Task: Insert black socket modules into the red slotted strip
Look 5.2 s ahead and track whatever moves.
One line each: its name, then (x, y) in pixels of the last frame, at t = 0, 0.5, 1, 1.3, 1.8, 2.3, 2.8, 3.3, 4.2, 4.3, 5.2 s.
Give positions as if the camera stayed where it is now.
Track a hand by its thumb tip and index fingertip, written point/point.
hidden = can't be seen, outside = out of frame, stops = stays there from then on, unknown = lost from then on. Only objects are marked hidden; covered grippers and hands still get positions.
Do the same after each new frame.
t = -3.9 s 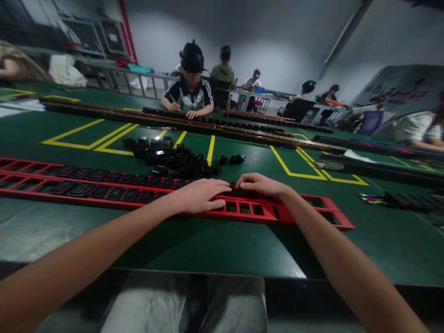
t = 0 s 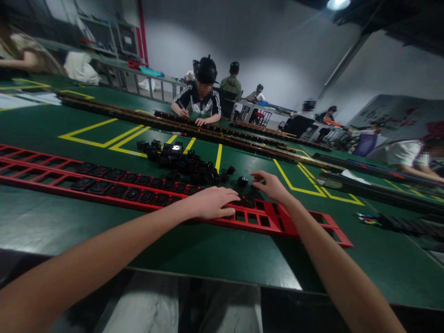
black socket module: (255, 182) (259, 189) (262, 191) (263, 194) (262, 201) (262, 203) stops
right hand: (254, 183)/(249, 175) (264, 191)/(254, 188) (262, 188)/(262, 186) (260, 190)/(261, 191) (258, 196)/(259, 198) (259, 198)/(257, 198) (259, 199)/(256, 195) (259, 199)/(257, 195) (263, 205)/(264, 204) (264, 205)/(264, 205) (257, 195)/(257, 199)

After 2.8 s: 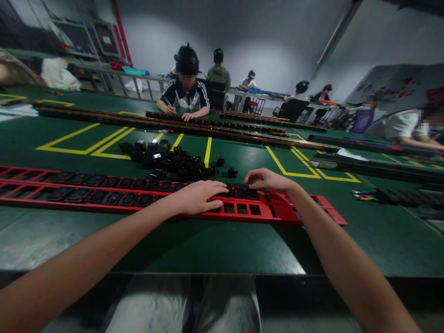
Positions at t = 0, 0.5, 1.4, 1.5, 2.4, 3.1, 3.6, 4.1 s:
left hand: (223, 204)/(229, 193) (224, 204)/(230, 193) (223, 204)/(230, 192) (222, 204)/(229, 192) (219, 209)/(229, 195) (215, 178)/(217, 168) (217, 177)/(218, 173) (217, 178)/(222, 174)
right hand: (249, 189)/(247, 185) (249, 189)/(247, 184) (255, 194)/(256, 193) (255, 194)/(256, 193) (250, 185)/(249, 189) (247, 183)/(245, 185) stops

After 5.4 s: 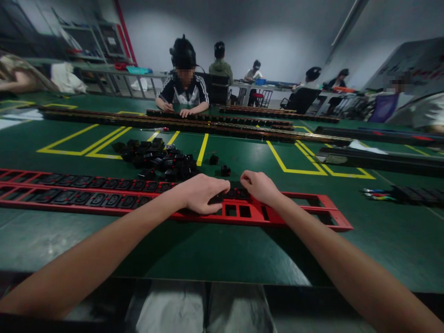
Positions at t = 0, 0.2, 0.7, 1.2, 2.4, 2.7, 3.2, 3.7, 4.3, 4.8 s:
black socket module: (217, 198) (218, 200) (217, 200) (217, 200) (217, 206) stops
left hand: (220, 205)/(224, 196) (220, 207)/(223, 198) (221, 209)/(226, 196) (223, 209)/(223, 199) (222, 214)/(226, 204) (223, 214)/(227, 204) (223, 215)/(229, 203) (223, 215)/(223, 205) stops

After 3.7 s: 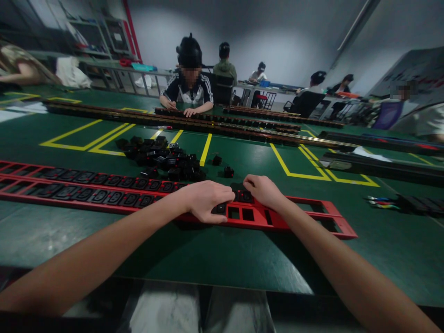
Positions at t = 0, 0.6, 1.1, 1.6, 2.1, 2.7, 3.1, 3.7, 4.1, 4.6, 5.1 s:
black socket module: (229, 172) (229, 172) (229, 172) (229, 172) (229, 172) (229, 172) (229, 172) (229, 174) (237, 164) (241, 178) (241, 189)
left hand: (226, 218)/(226, 207) (226, 216)/(227, 207) (227, 219)/(226, 206) (228, 217)/(225, 204) (227, 217)/(222, 208) (223, 205)/(220, 206) (224, 182)/(222, 173) (226, 187)/(228, 175) (227, 188)/(237, 178) (227, 195)/(236, 194) (220, 183)/(221, 183)
right hand: (245, 183)/(244, 187) (245, 182)/(244, 187) (245, 182)/(244, 187) (246, 182)/(244, 187) (245, 183)/(244, 187) (245, 179)/(241, 182) (236, 185)/(230, 176) (236, 188)/(229, 178) (240, 186)/(235, 172) (243, 179)/(247, 177) (243, 195)/(236, 185)

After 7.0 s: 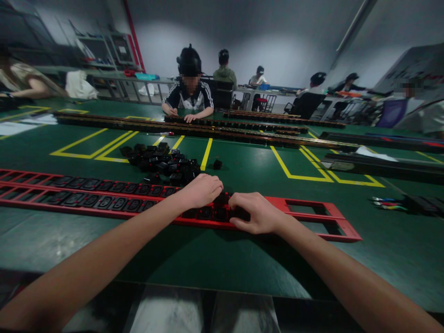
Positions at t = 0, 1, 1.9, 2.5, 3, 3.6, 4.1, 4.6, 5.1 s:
right hand: (232, 220)/(233, 213) (232, 220)/(232, 217) (237, 214)/(240, 218) (240, 213)/(246, 217) (237, 196)/(238, 200) stops

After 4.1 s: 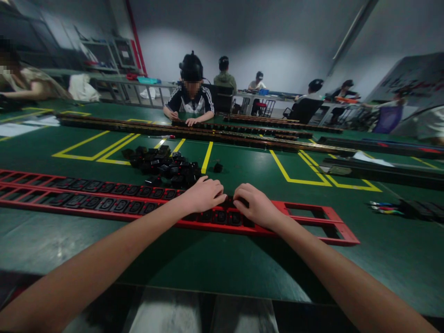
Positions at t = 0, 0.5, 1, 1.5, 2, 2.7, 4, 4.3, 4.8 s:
black socket module: (218, 167) (218, 167) (218, 167) (218, 167) (220, 168) (252, 192) (250, 206) (250, 213) (249, 217)
right hand: (236, 201)/(235, 203) (236, 201)/(235, 203) (236, 201)/(235, 203) (236, 198)/(235, 200) (223, 171)/(219, 165) (246, 197)/(244, 186) (240, 213)/(244, 204) (240, 222)/(244, 212) (240, 227)/(246, 217)

